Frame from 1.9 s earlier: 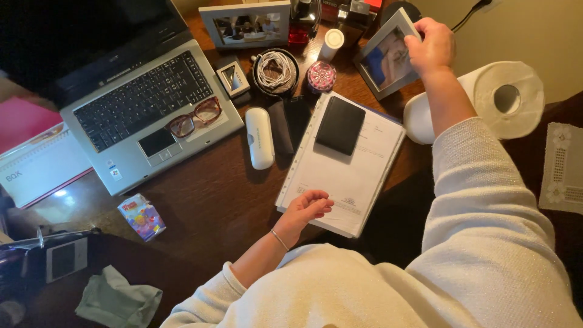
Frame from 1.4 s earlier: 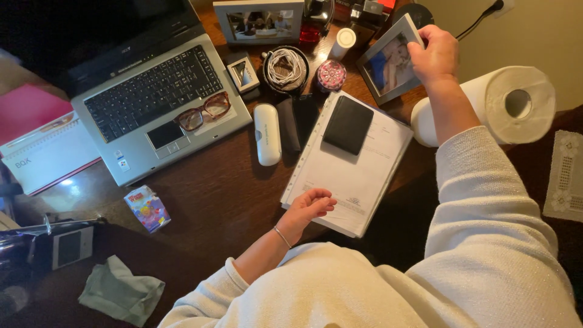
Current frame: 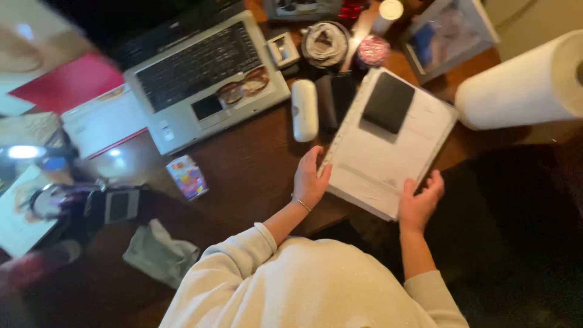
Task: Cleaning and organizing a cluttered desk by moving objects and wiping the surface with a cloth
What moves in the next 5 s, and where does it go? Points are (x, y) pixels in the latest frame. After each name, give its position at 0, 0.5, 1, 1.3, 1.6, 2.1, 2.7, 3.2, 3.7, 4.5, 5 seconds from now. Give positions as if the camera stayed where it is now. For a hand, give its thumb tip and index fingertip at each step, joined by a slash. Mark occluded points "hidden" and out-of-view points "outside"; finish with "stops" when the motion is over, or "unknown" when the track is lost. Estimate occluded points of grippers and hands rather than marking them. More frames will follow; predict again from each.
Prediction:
colorful tissue pack: (188, 177) (180, 170) (204, 189) (215, 184) (215, 184) (215, 184) (215, 184) (215, 184) (215, 184) (215, 184) (208, 170)
black desk organizer with digital display: (105, 205) (105, 205) (105, 205) (105, 205) (108, 191) (86, 221) (82, 234) (78, 235) (70, 239) (81, 241) (81, 241)
gray-green cleaning cloth: (160, 253) (160, 253) (160, 253) (160, 253) (160, 253) (160, 253) (160, 253) (149, 263) (150, 188) (218, 242) (263, 149)
left hand: (328, 166)/(321, 148) (207, 178)/(186, 171) (217, 214)/(201, 204) (108, 245)/(101, 240) (85, 211)/(72, 207) (60, 242)/(61, 238) (59, 260)/(62, 254) (60, 261)/(59, 257) (52, 266)/(52, 261) (58, 277)/(42, 279) (203, 184)/(176, 173)
right hand: (410, 181)/(436, 172) (354, 227)/(368, 211) (336, 274)/(343, 256) (318, 275)/(324, 256) (266, 261)/(270, 241) (222, 256)/(221, 239) (174, 262)/(165, 255) (138, 295)/(114, 286) (129, 198)/(105, 185) (206, 253)/(182, 242) (239, 155)/(236, 136)

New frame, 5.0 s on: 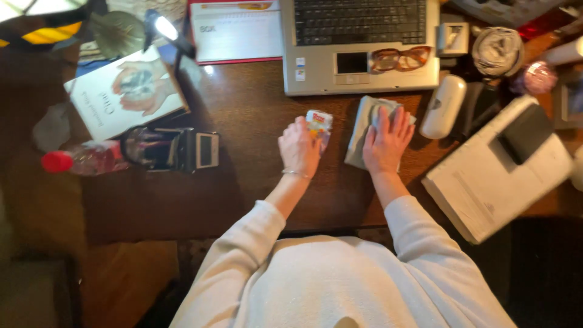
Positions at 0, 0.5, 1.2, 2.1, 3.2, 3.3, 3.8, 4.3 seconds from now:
colorful tissue pack: (318, 130) (266, 207) (128, 241) (128, 241) (264, 220) (264, 223) (258, 229) (261, 191)
gray-green cleaning cloth: (375, 131) (270, 141) (260, 190) (287, 195) (349, 197) (378, 173) (274, 173) (342, 187)
left hand: (319, 143)/(301, 121) (258, 218)/(256, 211) (97, 226)/(95, 226) (79, 170)/(60, 168) (255, 219)/(253, 204) (256, 222)/(254, 208) (249, 228)/(246, 216) (257, 195)/(248, 183)
right hand: (369, 129)/(382, 110) (262, 144)/(251, 126) (236, 203)/(222, 185) (270, 200)/(268, 186) (355, 205)/(353, 187) (380, 183)/(386, 160) (278, 184)/(270, 166) (353, 189)/(352, 179)

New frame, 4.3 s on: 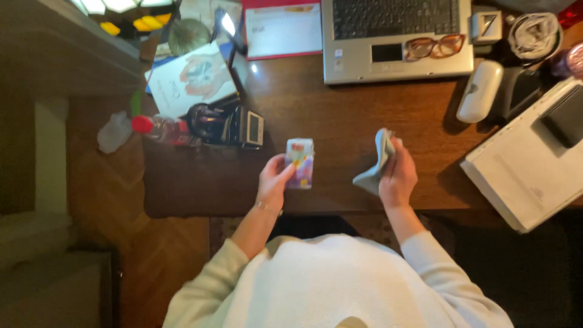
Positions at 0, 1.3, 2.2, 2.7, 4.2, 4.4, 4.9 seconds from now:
colorful tissue pack: (300, 163) (288, 99) stops
gray-green cleaning cloth: (377, 164) (339, 146) (335, 161) (340, 160) (274, 191) (200, 182) (183, 177)
left hand: (296, 166)/(288, 156) (314, 154)/(311, 138) (319, 162)/(321, 156) (312, 159)/(313, 153) (268, 195)/(266, 193) (202, 197)/(198, 195) (210, 177)/(173, 173)
right hand: (390, 155)/(388, 144) (331, 167)/(341, 145) (345, 177)/(350, 169) (370, 163)/(373, 161) (280, 212)/(277, 192) (286, 213)/(280, 199) (305, 210)/(301, 198)

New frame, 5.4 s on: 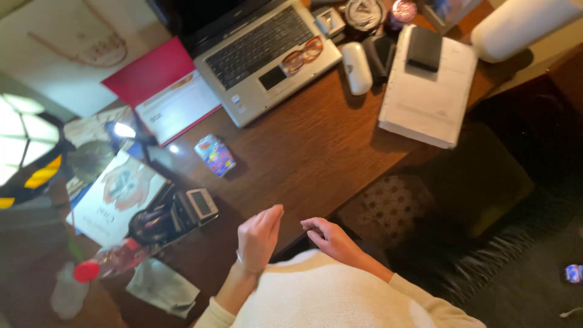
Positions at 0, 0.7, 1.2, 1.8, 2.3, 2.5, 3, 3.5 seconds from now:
stack of papers in plastic sleeves: (428, 87) (450, 73) (438, 81) (441, 78) stops
left hand: (280, 214)/(282, 208) (409, 116)/(404, 100) (405, 108)/(396, 86) (405, 111)/(399, 86) (400, 110)/(398, 84) (400, 108)/(399, 82) (402, 108)/(399, 83) (403, 99)/(403, 86)
right hand: (309, 231)/(302, 224) (469, 111)/(480, 97) (454, 117)/(470, 104) (453, 118)/(469, 102) (450, 123)/(467, 108) (450, 125)/(467, 111) (450, 124)/(468, 111) (456, 119)/(478, 101)

